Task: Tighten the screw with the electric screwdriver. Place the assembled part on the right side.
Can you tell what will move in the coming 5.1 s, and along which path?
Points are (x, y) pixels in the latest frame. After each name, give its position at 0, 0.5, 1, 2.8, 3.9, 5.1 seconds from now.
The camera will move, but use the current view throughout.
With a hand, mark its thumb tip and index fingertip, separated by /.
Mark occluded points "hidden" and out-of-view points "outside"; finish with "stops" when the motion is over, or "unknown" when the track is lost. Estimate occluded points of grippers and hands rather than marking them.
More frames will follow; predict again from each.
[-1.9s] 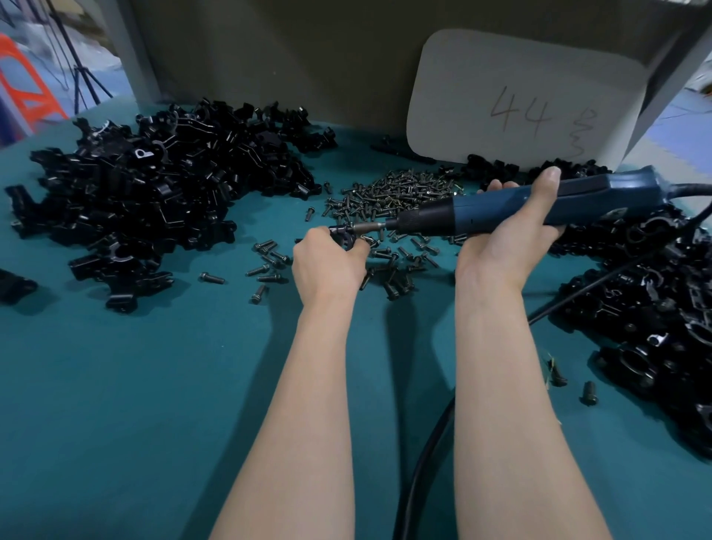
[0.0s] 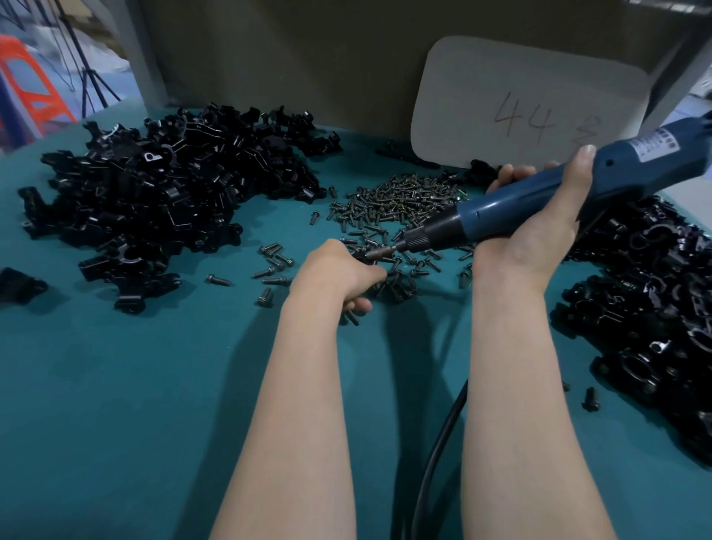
blue electric screwdriver: hidden hidden (528, 190) (526, 157) (509, 200) (441, 280)
assembled black ring clamp: (358, 261) (345, 248) (326, 225) (317, 227) (349, 310) (373, 216)
left hand: (378, 272)/(361, 278) (366, 249)/(348, 263) (339, 210)/(339, 223) (329, 209)/(334, 226) (327, 222)/(336, 243) (359, 201)/(366, 213)

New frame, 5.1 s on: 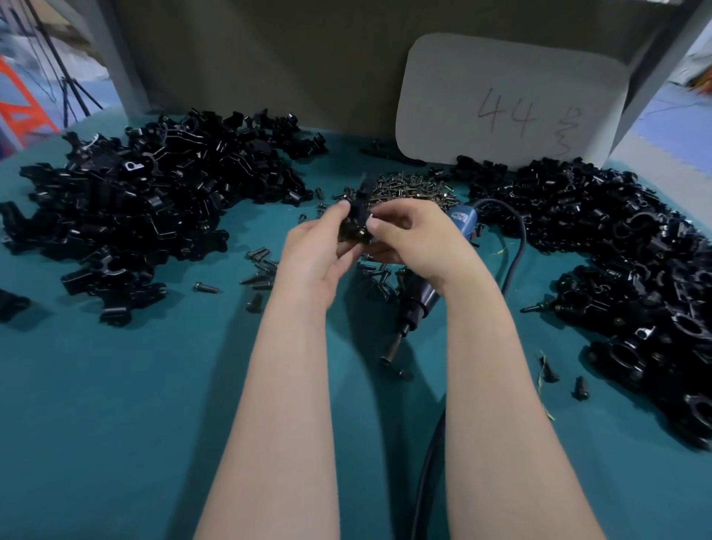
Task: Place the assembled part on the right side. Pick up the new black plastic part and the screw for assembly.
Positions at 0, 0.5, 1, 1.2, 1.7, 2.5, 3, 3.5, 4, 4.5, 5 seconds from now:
assembled black ring clamp: (357, 217) (395, 220) (588, 246) (697, 299) outside hidden hidden hidden hidden hidden hidden
black plastic clamp body: hidden hidden hidden hidden hidden hidden (292, 182) (476, 213) (506, 214) (466, 201) (359, 205)
black plastic clamp cap: hidden hidden hidden hidden hidden hidden hidden hidden hidden (519, 189) (420, 204)
left hand: (344, 202)/(351, 214) (375, 213)/(381, 212) (579, 232)/(563, 229) (681, 280)/(655, 273) (642, 274)/(652, 272) (180, 200)/(181, 189) (274, 161)/(290, 185) (472, 191)/(483, 199) (505, 209)/(515, 218) (463, 201)/(463, 192) (365, 204)/(377, 209)
right hand: (370, 221)/(363, 217) (416, 227)/(405, 220) (601, 253)/(587, 249) outside outside (229, 230)/(218, 214) (303, 186)/(298, 175) (534, 243)/(542, 222) (516, 237)/(539, 228) (537, 192)/(523, 189) (414, 194)/(422, 195)

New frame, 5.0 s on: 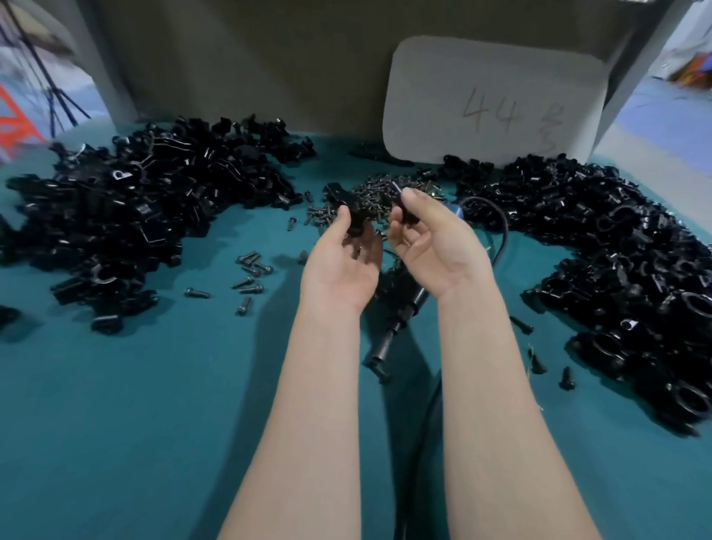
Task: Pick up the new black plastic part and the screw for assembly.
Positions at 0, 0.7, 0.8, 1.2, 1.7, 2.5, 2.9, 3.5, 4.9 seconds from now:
black plastic clamp body: (346, 207) (358, 215) (359, 209) (362, 203) (362, 202) (333, 224) (331, 227) (337, 225) (343, 235)
black plastic clamp cap: (405, 204) (373, 205) (373, 206) (376, 198) (376, 197) (342, 230) (339, 232) (349, 221) (352, 229)
left hand: (351, 206)/(364, 210) (352, 213)/(356, 198) (351, 206)/(354, 195) (373, 197)/(365, 187) (379, 197)/(366, 191) (333, 221)/(336, 226) (331, 222)/(328, 225) (349, 220)/(338, 217) (364, 228)/(355, 226)
right hand: (399, 195)/(406, 195) (375, 213)/(377, 200) (377, 208)/(378, 203) (384, 205)/(381, 205) (386, 204)/(381, 201) (361, 266)/(363, 265) (356, 271)/(360, 266) (379, 208)/(367, 208) (389, 200)/(388, 182)

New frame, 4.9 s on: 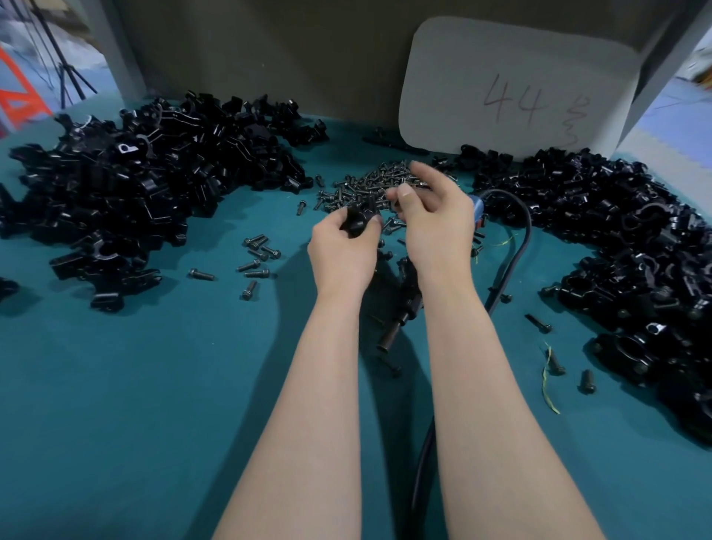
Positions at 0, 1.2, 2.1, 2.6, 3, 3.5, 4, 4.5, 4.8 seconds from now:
black plastic clamp body: (355, 220) (351, 222) (355, 213) (350, 211) (353, 214) (353, 210) (349, 207) stops
small metal screw: (375, 208) (372, 213) (378, 207) (368, 206) (370, 204) (372, 202) (366, 201) stops
left hand: (378, 214)/(368, 212) (371, 215)/(363, 215) (373, 212)/(346, 191) (367, 211)/(349, 197) (371, 213)/(353, 200) (370, 208)/(351, 193) (367, 208)/(345, 190) (366, 206)/(343, 184) (366, 208)/(346, 182)
right hand: (407, 185)/(406, 166) (375, 207)/(375, 209) (386, 191)/(384, 207) (377, 201)/(377, 202) (377, 200)/(377, 204) (380, 193)/(378, 194) (374, 197)/(374, 197) (373, 191)/(375, 191) (378, 188)/(377, 192)

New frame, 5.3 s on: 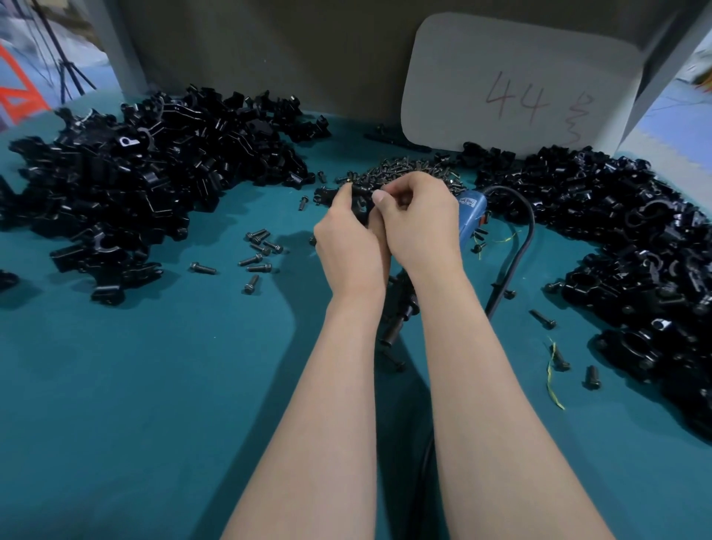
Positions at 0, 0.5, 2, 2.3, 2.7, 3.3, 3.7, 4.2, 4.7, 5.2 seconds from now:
black plastic clamp body: (353, 202) (352, 202) (339, 198) (349, 194) (351, 194) (347, 195) stops
black plastic clamp cap: (363, 200) (362, 201) (349, 199) (362, 196) (363, 198) (360, 198) (352, 189) stops
small metal screw: (372, 194) (371, 196) (321, 190) (333, 187) (335, 188) (334, 189) hidden hidden hidden hidden
left hand: (369, 196)/(348, 180) (370, 199)/(346, 183) (343, 188)/(349, 196) (356, 186)/(361, 195) (358, 189)/(365, 202) (356, 190)/(358, 193) (356, 189)/(350, 186) (362, 189)/(351, 186) (367, 183)/(356, 179) (365, 191)/(352, 186)
right hand: (381, 184)/(382, 189) (379, 187)/(382, 192) (384, 209)/(374, 202) (368, 202)/(372, 192) (374, 208)/(373, 196) (387, 186)/(382, 182) (372, 197)/(372, 195) (380, 200)/(372, 192) (380, 190)/(376, 190) (376, 190)/(377, 205)

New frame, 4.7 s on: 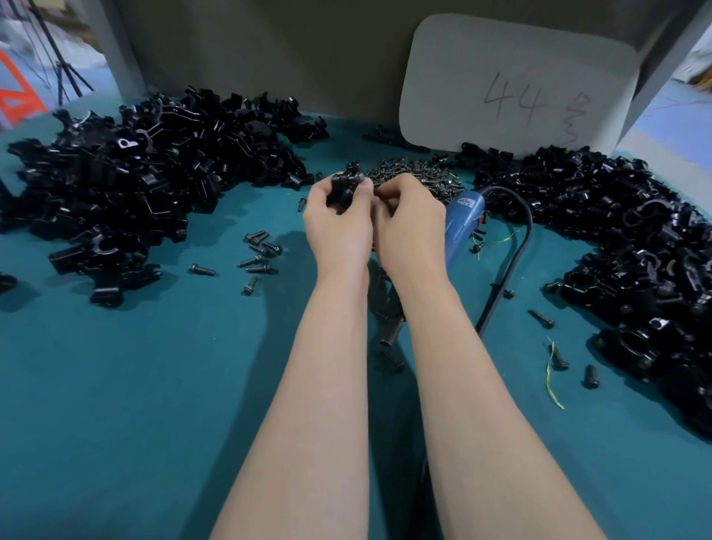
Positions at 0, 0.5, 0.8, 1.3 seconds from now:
right hand: (379, 191)/(375, 191) (375, 191)/(376, 206) (377, 184)/(372, 199) (371, 185)/(377, 206)

